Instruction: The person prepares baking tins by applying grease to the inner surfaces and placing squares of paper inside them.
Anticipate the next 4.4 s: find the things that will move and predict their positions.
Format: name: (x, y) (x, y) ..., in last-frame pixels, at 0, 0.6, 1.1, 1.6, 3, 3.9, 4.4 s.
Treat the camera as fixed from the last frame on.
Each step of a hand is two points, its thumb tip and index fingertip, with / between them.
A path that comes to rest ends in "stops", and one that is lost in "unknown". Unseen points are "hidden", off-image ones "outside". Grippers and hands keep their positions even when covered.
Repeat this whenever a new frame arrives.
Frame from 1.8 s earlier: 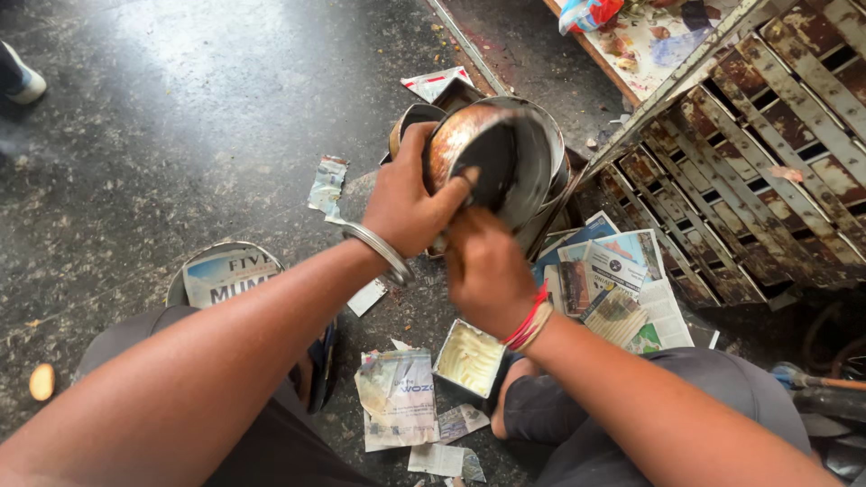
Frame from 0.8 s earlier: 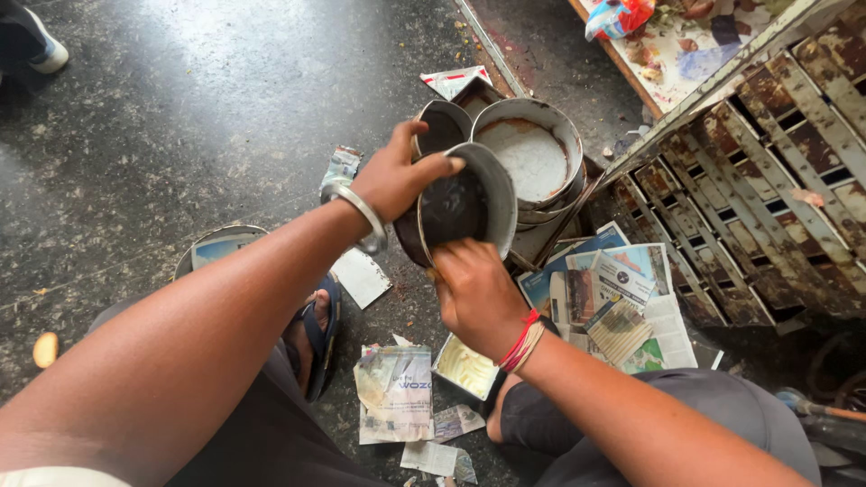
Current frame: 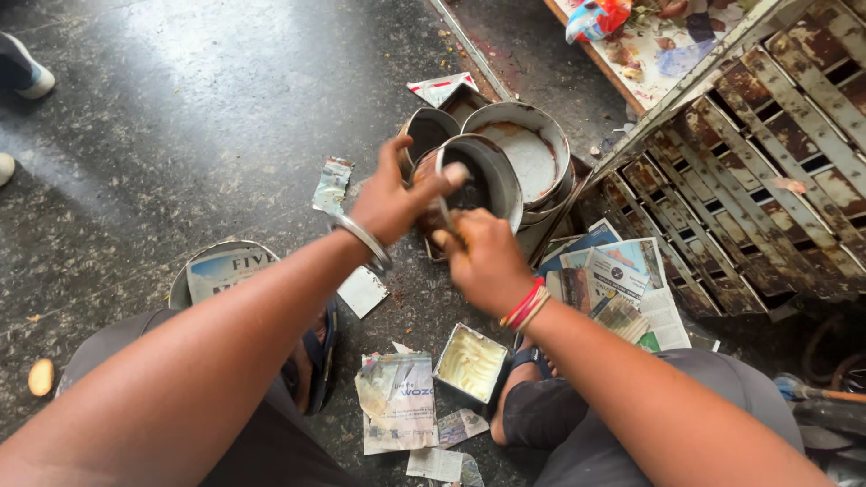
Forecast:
small round rusty baking tin with dark base: (468, 187) (457, 191) (454, 203) (456, 195) (471, 207) (462, 187) (461, 191)
left hand: (452, 180)/(400, 141) (451, 193)/(405, 152) (438, 191)/(391, 139) (447, 199)/(400, 154) (446, 188)/(418, 148) (444, 173)/(399, 140) (431, 156)/(402, 136)
right hand: (440, 238)/(438, 233) (434, 236)/(445, 238) (431, 257)/(429, 253) (439, 240)/(441, 239) (434, 267)/(439, 269) (437, 253)/(435, 244) (439, 258)/(437, 249)

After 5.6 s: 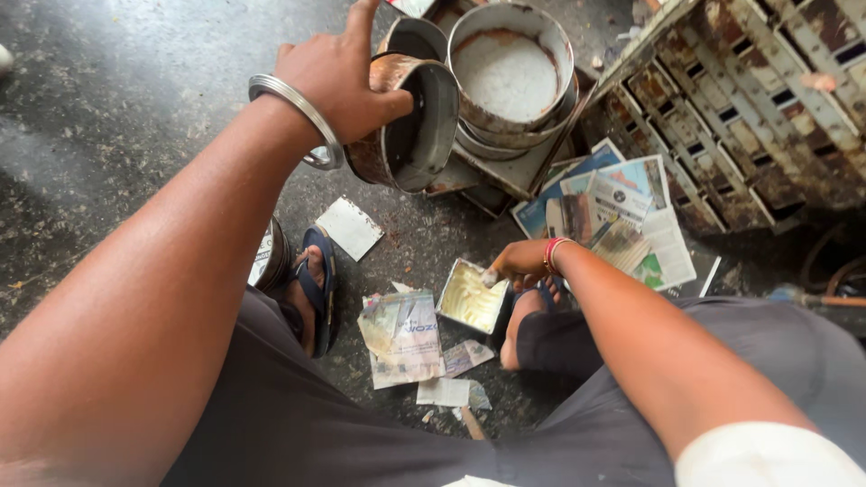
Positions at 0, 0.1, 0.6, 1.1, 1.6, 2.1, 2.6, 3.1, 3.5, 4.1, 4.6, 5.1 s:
small round rusty baking tin with dark base: (403, 122) (406, 129) (418, 146) (421, 147) (414, 136) (404, 150) (397, 160) (396, 144) (430, 169) (441, 175) (422, 202) (445, 182)
small square of newspaper with beige striped picture: (621, 248) (621, 248) (621, 248) (621, 248) (621, 248) (621, 248) (621, 248) (621, 248) (621, 248) (598, 197) (595, 217) (613, 210)
left hand: (398, 104)/outside (403, 115)/(376, 1) (421, 123)/(397, 30) (418, 127)/(399, 38) (405, 120)/(388, 2) (400, 136)/(382, 13) (390, 145)/(367, 47) (396, 132)/(381, 64) (425, 156)/(410, 25) (416, 192)/(440, 70) (401, 217)/(395, 118) (412, 196)/(434, 84)
right hand: (519, 286)/(497, 285) (516, 286)/(497, 280) (508, 290)/(496, 274) (488, 276)/(488, 262) (507, 246)/(488, 237) (522, 209)/(534, 199) (506, 193)/(509, 171) (476, 268)/(456, 249) (596, 157)/(596, 154) (591, 227)/(576, 207) (589, 237)/(571, 221) (611, 206)/(614, 197)

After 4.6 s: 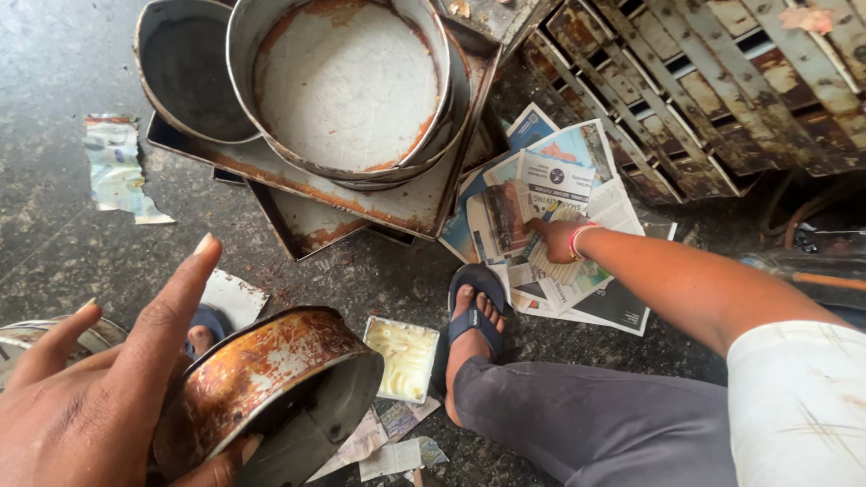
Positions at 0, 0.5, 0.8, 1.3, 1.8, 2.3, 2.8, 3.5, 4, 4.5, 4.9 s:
small round rusty baking tin with dark base: (273, 403) (287, 413) (321, 357) (351, 336) (267, 356) (248, 421) (253, 444) outside (317, 457) (327, 479) (270, 345)
small square of newspaper with beige striped picture: (558, 233) (579, 228) (641, 105) hidden hidden hidden hidden outside outside outside (277, 381)
left hand: (241, 444)/(187, 261) (230, 456)/(217, 225) (282, 353)/(208, 164) (293, 383)/(158, 257) (186, 387)/(9, 257) (153, 435)/outside (108, 444)/outside (187, 485)/outside (195, 465)/outside outside/(5, 333) (202, 360)/(87, 269)
right hand: (552, 253)/(528, 229) (576, 212)/(577, 197) (644, 109)/(652, 54) (498, 303)/(506, 266) outside outside/(217, 442) outside/(232, 481) outside/(292, 457) (325, 476)/(319, 383) (358, 479)/(308, 424) outside

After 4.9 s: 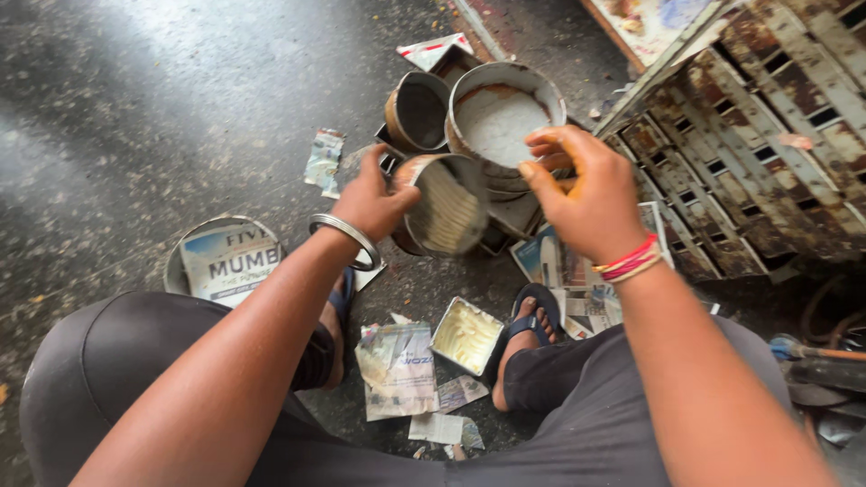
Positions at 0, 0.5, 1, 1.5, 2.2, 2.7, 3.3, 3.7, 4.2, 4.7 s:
small round rusty baking tin with dark base: (440, 204) (234, 249) (239, 257) stops
small square of newspaper with beige striped picture: (448, 210) (240, 251) (236, 270) (236, 270) (236, 270) (236, 270) (236, 270) (236, 270) (236, 270) hidden
large round grey baking tin with rusty seam: (505, 119) (505, 119) (505, 119) (505, 119) (523, 123) (431, 129) (393, 108) (393, 77) stops
flat rectangular metal scraper: (367, 272) (367, 272) (367, 272) (367, 272) (367, 272) (367, 272) (367, 272) (367, 272) (374, 248) (403, 257)
left hand: (414, 194)/(377, 142) (207, 226)/(180, 228) (360, 190)/(311, 142) (476, 320)/(474, 260) (466, 321)/(460, 270) (383, 109)/(370, 133) (344, 79)/(282, 24) (341, 78)/(285, 40) (355, 87)/(295, 39) (357, 85)/(286, 24)
right hand: (525, 164)/(531, 143) (452, 181)/(449, 132) (598, 147)/(609, 108) (526, 216)/(536, 165) (529, 183)/(529, 175) (494, 187)/(487, 174) (399, 283)/(390, 265) (379, 284)/(379, 240) (381, 267)/(365, 232) (391, 226)/(388, 219)

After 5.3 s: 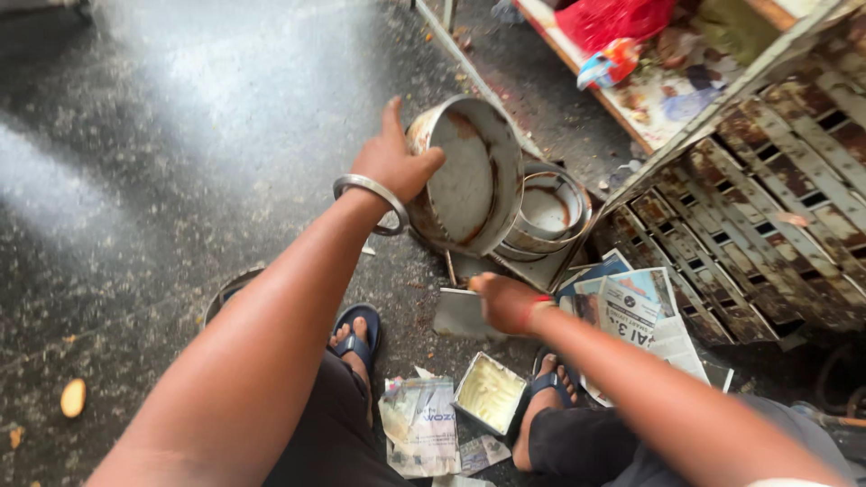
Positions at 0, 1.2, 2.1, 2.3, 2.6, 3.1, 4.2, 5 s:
large round grey baking tin with rusty seam: (463, 176) (551, 211) (538, 218) (532, 212) (547, 206) (543, 223) (535, 259) (498, 297)
flat rectangular metal scraper: (465, 313) (554, 198) (547, 203) (535, 210) (556, 206) (534, 220) (512, 250) (444, 306)
left hand: (438, 155)/(388, 92) (522, 234)/(500, 163) (509, 240)/(486, 167) (504, 218)/(488, 167) (514, 236)/(502, 149) (480, 214)/(506, 143) (513, 182)/(538, 175) (510, 235)/(531, 226)
right hand: (491, 304)/(476, 291) (570, 193)/(571, 191) (549, 186)/(579, 177) (534, 202)/(550, 190) (562, 196)/(583, 193) (527, 212)/(553, 180) (497, 245)/(517, 203) (469, 318)/(444, 296)

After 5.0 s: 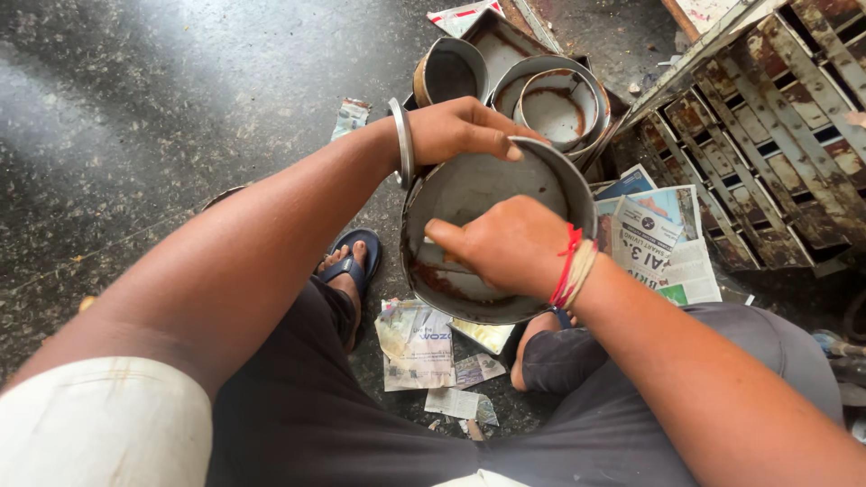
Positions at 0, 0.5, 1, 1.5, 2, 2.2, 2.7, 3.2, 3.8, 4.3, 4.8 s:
large round grey baking tin with rusty seam: (498, 229) (490, 245) (479, 249) (466, 247) (482, 225) (485, 227) (490, 219) (489, 222) (482, 227) (467, 224) (475, 194)
flat rectangular metal scraper: (436, 239) (427, 234) (427, 265) (427, 281) (423, 250) (423, 264) (424, 258) (423, 264) (424, 277) (481, 197) (511, 151)
left hand: (512, 157)/(539, 147) (517, 171)/(531, 170) (515, 180)/(533, 170) (504, 174)/(505, 180) (512, 150)/(515, 153) (514, 153)/(515, 147) (514, 142)/(525, 137) (512, 143)/(518, 151) (514, 147)/(519, 150) (491, 151)/(506, 155) (497, 111)/(502, 118)
right hand: (465, 252)/(436, 229) (450, 268)/(428, 243) (462, 280)/(433, 270) (459, 302)/(439, 296) (451, 272)/(432, 262) (452, 269)/(437, 259) (459, 260)/(442, 248) (454, 270)/(440, 260) (453, 274)/(438, 265) (465, 235)/(439, 216) (541, 154)/(515, 131)

